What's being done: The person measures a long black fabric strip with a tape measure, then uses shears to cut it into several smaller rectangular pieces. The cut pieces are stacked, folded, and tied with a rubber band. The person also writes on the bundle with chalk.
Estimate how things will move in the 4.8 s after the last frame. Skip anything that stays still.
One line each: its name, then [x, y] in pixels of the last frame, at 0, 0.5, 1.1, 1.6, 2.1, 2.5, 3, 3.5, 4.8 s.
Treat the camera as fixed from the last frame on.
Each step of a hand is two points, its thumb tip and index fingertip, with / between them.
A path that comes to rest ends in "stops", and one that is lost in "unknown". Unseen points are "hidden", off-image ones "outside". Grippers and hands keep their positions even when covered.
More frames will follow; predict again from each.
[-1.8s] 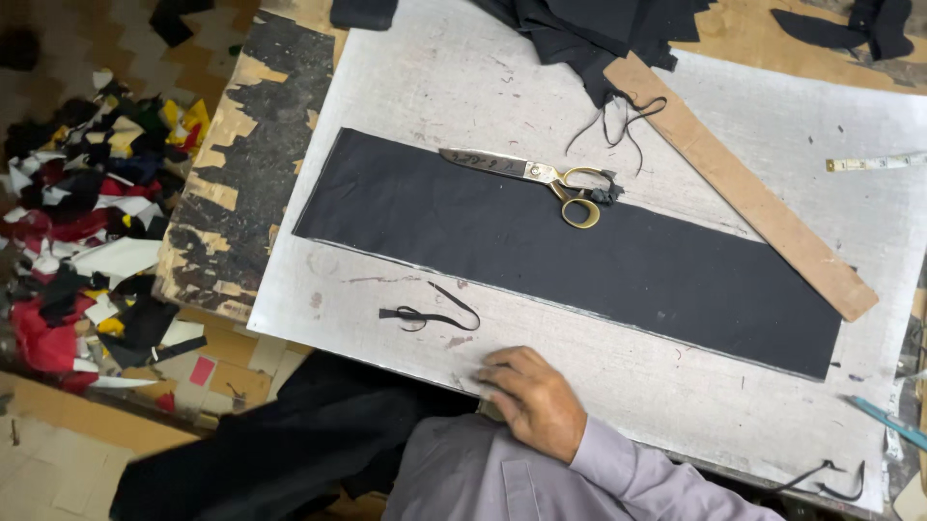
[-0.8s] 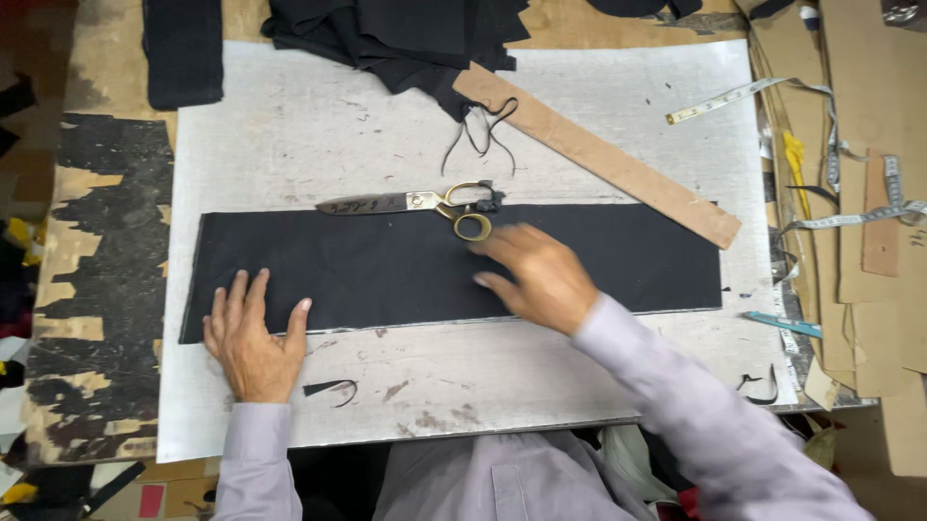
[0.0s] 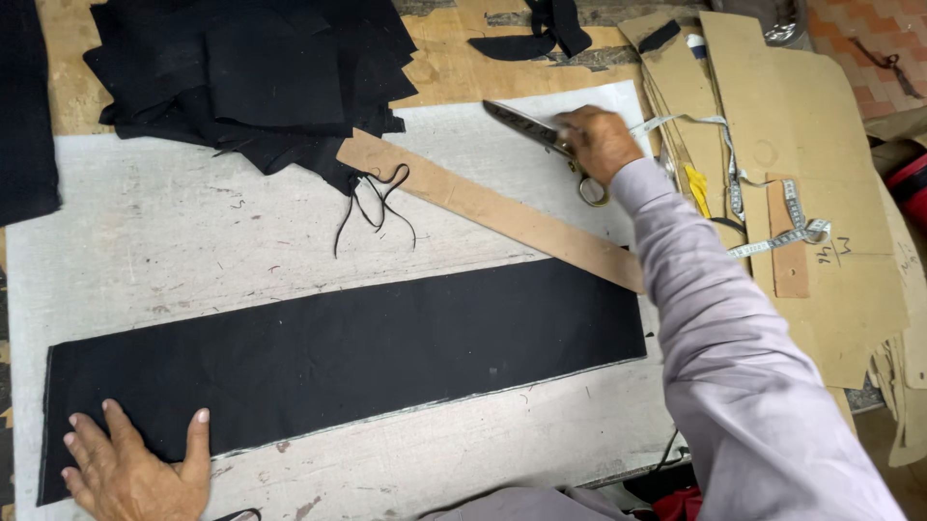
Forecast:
brass-handled shears: [558, 142] [584, 157] stops
white tape measure: [733, 181] [639, 269] [444, 454] [374, 452] [373, 443] [274, 390] [383, 365] [425, 358] [447, 352]
left hand: [212, 392]/[95, 388] [190, 394]/[81, 396] [92, 442]/[58, 424] [90, 445]/[35, 424] [116, 433]/[65, 411] [128, 429]/[72, 410] [144, 425]/[77, 408] [151, 426]/[80, 411] [442, 379]/[445, 351]
right hand: [555, 129]/[541, 104] [552, 157]/[546, 140] [169, 399]/[144, 401] [100, 399]/[109, 400] [99, 418]/[106, 411] [308, 379]/[308, 373] [416, 342]/[418, 338] [447, 341]/[448, 332] [466, 337]/[467, 319]

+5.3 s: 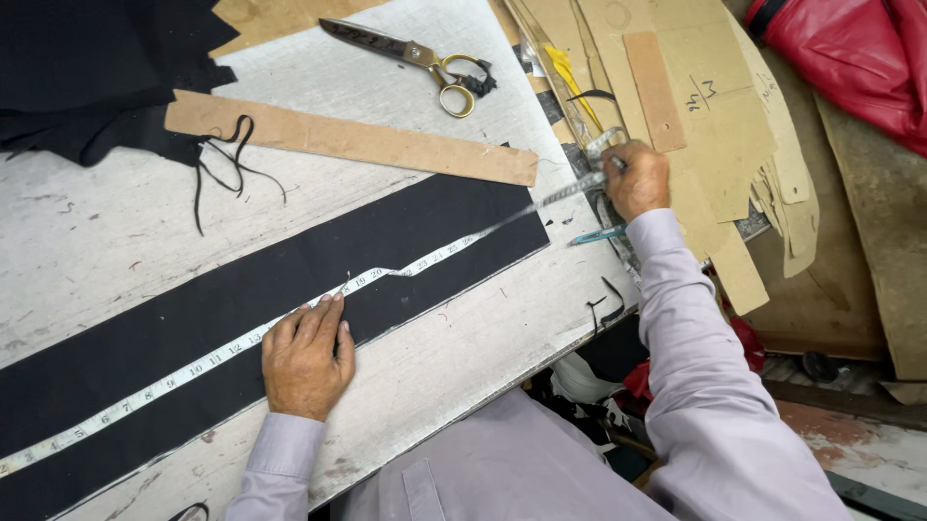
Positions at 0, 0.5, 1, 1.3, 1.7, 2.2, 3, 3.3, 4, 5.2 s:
white tape measure: [355, 284] [370, 279] [366, 284] [368, 282] [369, 280] [367, 279] [379, 271] [359, 283] [379, 271] outside
long wooden ruler: [352, 139] [352, 139] [352, 139] [353, 141] [359, 70] [346, 92] stops
white tailor's chalk: hidden hidden hidden hidden [412, 141] [405, 143] [380, 226] [356, 294] [504, 253] [575, 190]
left hand: [343, 324]/[338, 299] [342, 325]/[336, 298] [342, 327]/[336, 301] [343, 326]/[337, 301] [343, 325]/[338, 299] [344, 319]/[338, 292] [340, 322]/[333, 296] [328, 325]/[334, 298] [317, 322]/[322, 295] [326, 350]/[285, 330]
right hand: [596, 156]/[602, 141] [612, 174]/[605, 151] [657, 220]/[666, 192] [516, 199]/[517, 136] [521, 107]/[529, 56] [426, 139]/[404, 119] [379, 233]/[376, 212] [352, 298]/[352, 281] [505, 259]/[507, 246] [680, 1]/outside

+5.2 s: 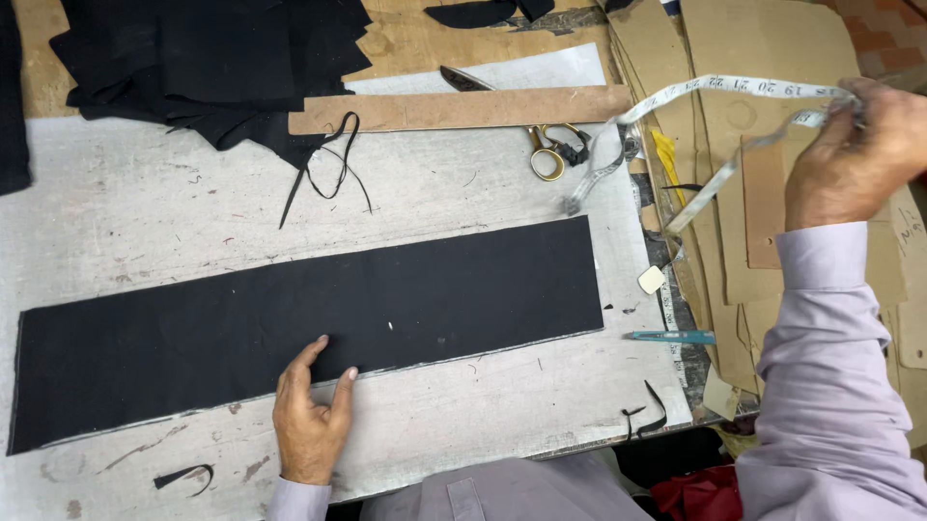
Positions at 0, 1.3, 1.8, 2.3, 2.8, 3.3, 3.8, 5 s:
brass-handled shears: [533, 133] [473, 520] [394, 440] [395, 429] [402, 432] [395, 386] [390, 345] [431, 295]
white tape measure: [753, 87] [710, 197] stops
long black fabric strip: [311, 321] [311, 321] [297, 323] [283, 322] [284, 324] [273, 322] [281, 321] [189, 350]
left hand: [356, 371]/[326, 341] [346, 378]/[344, 378] [339, 373]/[333, 371] [336, 369]/[328, 368] [336, 369]/[329, 369] [334, 372]/[324, 368] [337, 374]/[330, 367] outside/[18, 427]
right hand: [817, 128]/[833, 86] outside [387, 483]/[400, 501] [379, 475]/[400, 492] [387, 473]/[401, 497] [382, 422]/[391, 440] [377, 379]/[389, 397] [349, 349]/[368, 308]

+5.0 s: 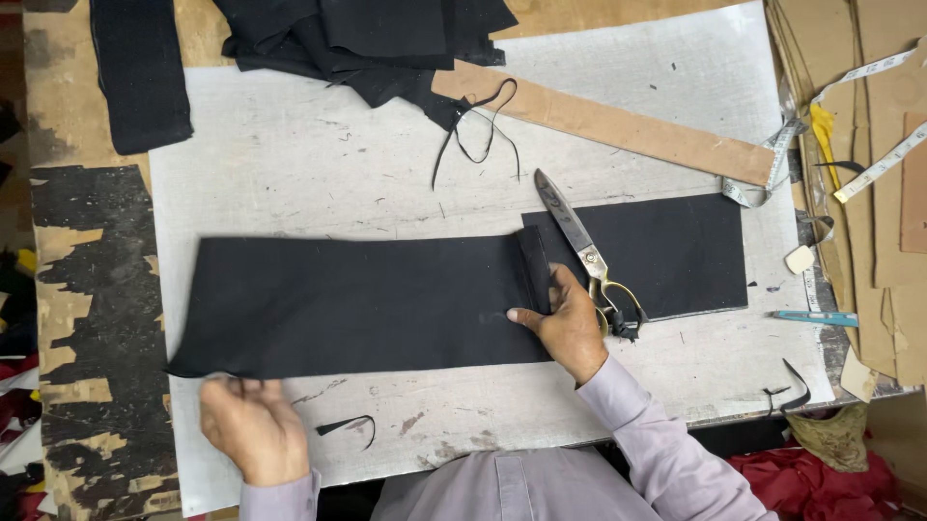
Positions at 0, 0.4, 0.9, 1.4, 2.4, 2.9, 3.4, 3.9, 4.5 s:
brass-handled shears: [592, 260] [592, 260] [592, 260] [592, 260] [592, 260] [596, 267] [632, 412] [605, 490] [553, 440]
left hand: [207, 371]/[225, 368] [219, 344]/[197, 328] [232, 320]/[216, 323] [227, 323]/[209, 307] [222, 330]/[207, 325] [500, 368]/[503, 346] [506, 362]/[511, 344] [516, 355]/[516, 331] [477, 310]/[470, 259]
right hand: [514, 310]/[530, 272] [511, 309]/[540, 282] [525, 299]/[546, 283] [521, 298]/[531, 300] [531, 298]/[534, 292] [611, 322]/[620, 303] [617, 470]/[609, 445] outside [524, 512]/[552, 491]

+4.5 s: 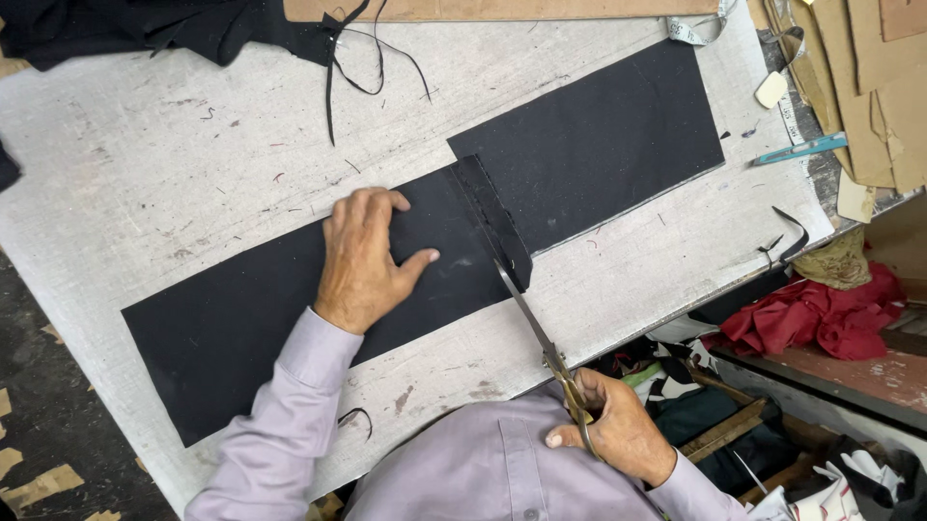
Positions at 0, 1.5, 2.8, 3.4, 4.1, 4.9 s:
brass-handled shears: [555, 362] [524, 311] [575, 227] outside stops
narrow black fabric offcut: hidden hidden [490, 211] [473, 127] [312, 47] [312, 47]
left hand: [430, 258]/[402, 204] [470, 272]/[421, 196] [474, 242]/[434, 173] [442, 109]/[432, 97] [497, 146]/[476, 136] [494, 142]/[482, 137]
right hand: [543, 442]/[567, 411] [509, 365]/[539, 369] [572, 263]/[598, 273] outside [488, 189]/[508, 148] [499, 160]/[500, 160]

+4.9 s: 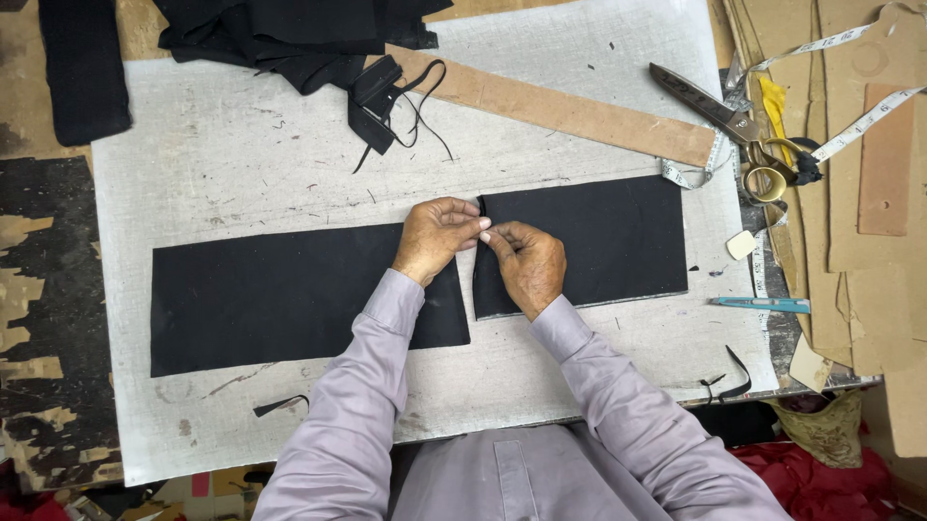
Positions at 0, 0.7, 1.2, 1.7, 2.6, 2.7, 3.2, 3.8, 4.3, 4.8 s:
folded black fabric piece: [582, 243] [588, 242] [523, 276] [497, 276] [470, 276] [469, 276] [463, 275] [481, 268] [343, 360] [337, 358]
left hand: [487, 218]/[481, 211] [476, 212]/[480, 220] [268, 213]/[258, 215] [319, 256]/[271, 234] [382, 269]/[352, 251] [370, 275]/[347, 262] [359, 289]/[310, 264] [329, 270]/[313, 272] [163, 359]/[151, 353] [153, 363]/[132, 349]
right hand: [486, 233]/[488, 234] [505, 218]/[502, 219] [788, 210]/[793, 222] [695, 279]/[724, 259] [638, 269]/[655, 263] [613, 276]/[636, 274] [549, 281]/[556, 284] [616, 271]/[630, 266] [489, 364]/[494, 362] [481, 358]/[489, 337]

